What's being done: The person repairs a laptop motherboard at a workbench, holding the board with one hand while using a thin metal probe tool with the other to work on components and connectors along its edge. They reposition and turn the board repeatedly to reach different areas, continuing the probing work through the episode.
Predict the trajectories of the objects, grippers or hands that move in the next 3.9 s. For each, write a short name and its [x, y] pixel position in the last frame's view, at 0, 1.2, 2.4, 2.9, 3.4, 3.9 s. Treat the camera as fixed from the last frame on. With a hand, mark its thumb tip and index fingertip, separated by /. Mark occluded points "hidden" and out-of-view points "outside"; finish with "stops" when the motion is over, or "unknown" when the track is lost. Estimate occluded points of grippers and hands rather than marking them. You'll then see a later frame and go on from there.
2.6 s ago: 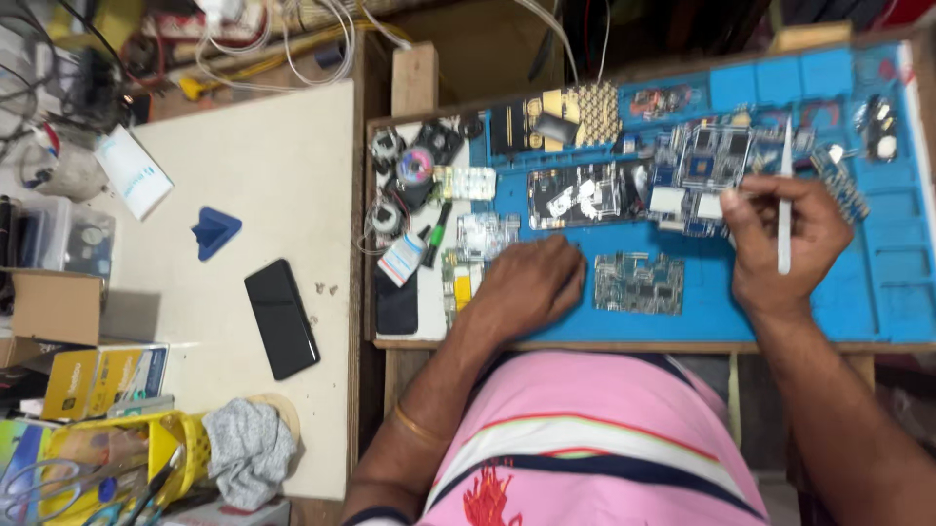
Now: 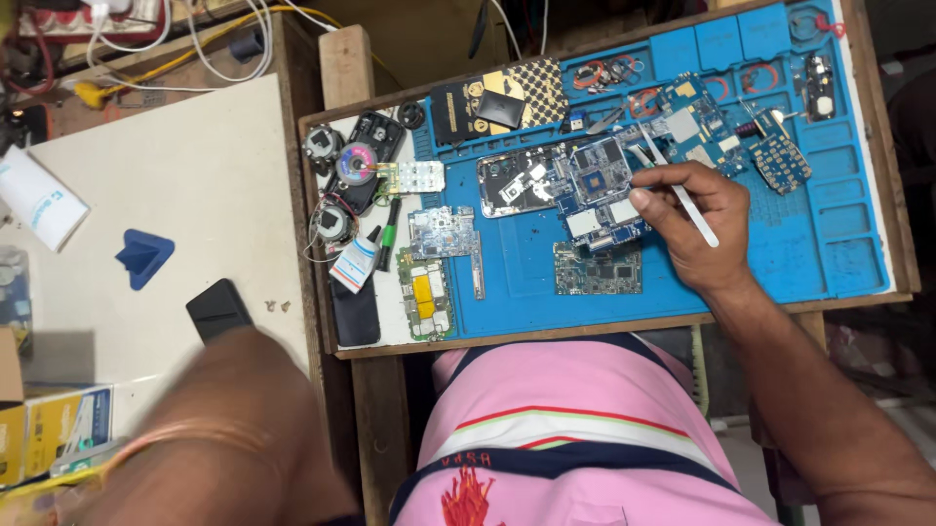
dark blue motherboard with white shields: [600, 190] [562, 185] [583, 176] stops
thin metal tweezers: [680, 190] [655, 208] [684, 212] [678, 218] stops
right hand: [636, 197]/[639, 181] [641, 219]/[621, 193] [647, 187]/[645, 202] [637, 196]/[642, 206] [640, 194]/[639, 209] [634, 200]/[630, 220]

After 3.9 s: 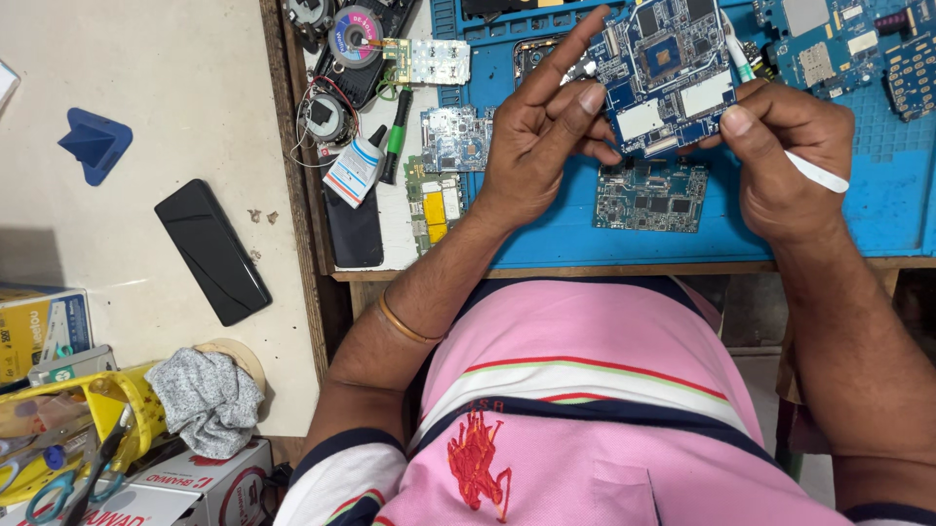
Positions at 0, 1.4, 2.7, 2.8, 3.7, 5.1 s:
dark blue motherboard with white shields: [665, 70] [649, 82] [653, 88] [655, 89] [647, 125] [672, 132]
thin metal tweezers: [780, 149] [759, 155] [742, 147] [743, 146] [720, 166] [740, 171]
left hand: [594, 104]/[587, 19] [596, 97]/[584, 28] [619, 118]/[591, 39] [621, 120]/[594, 43] [659, 197]/[604, 27] [635, 143]/[656, 88]
right hand: [728, 115]/[713, 142] [709, 133]/[704, 141] [705, 141]/[722, 127] [705, 137]/[724, 124] [685, 155]/[699, 143] [702, 158]/[717, 144]

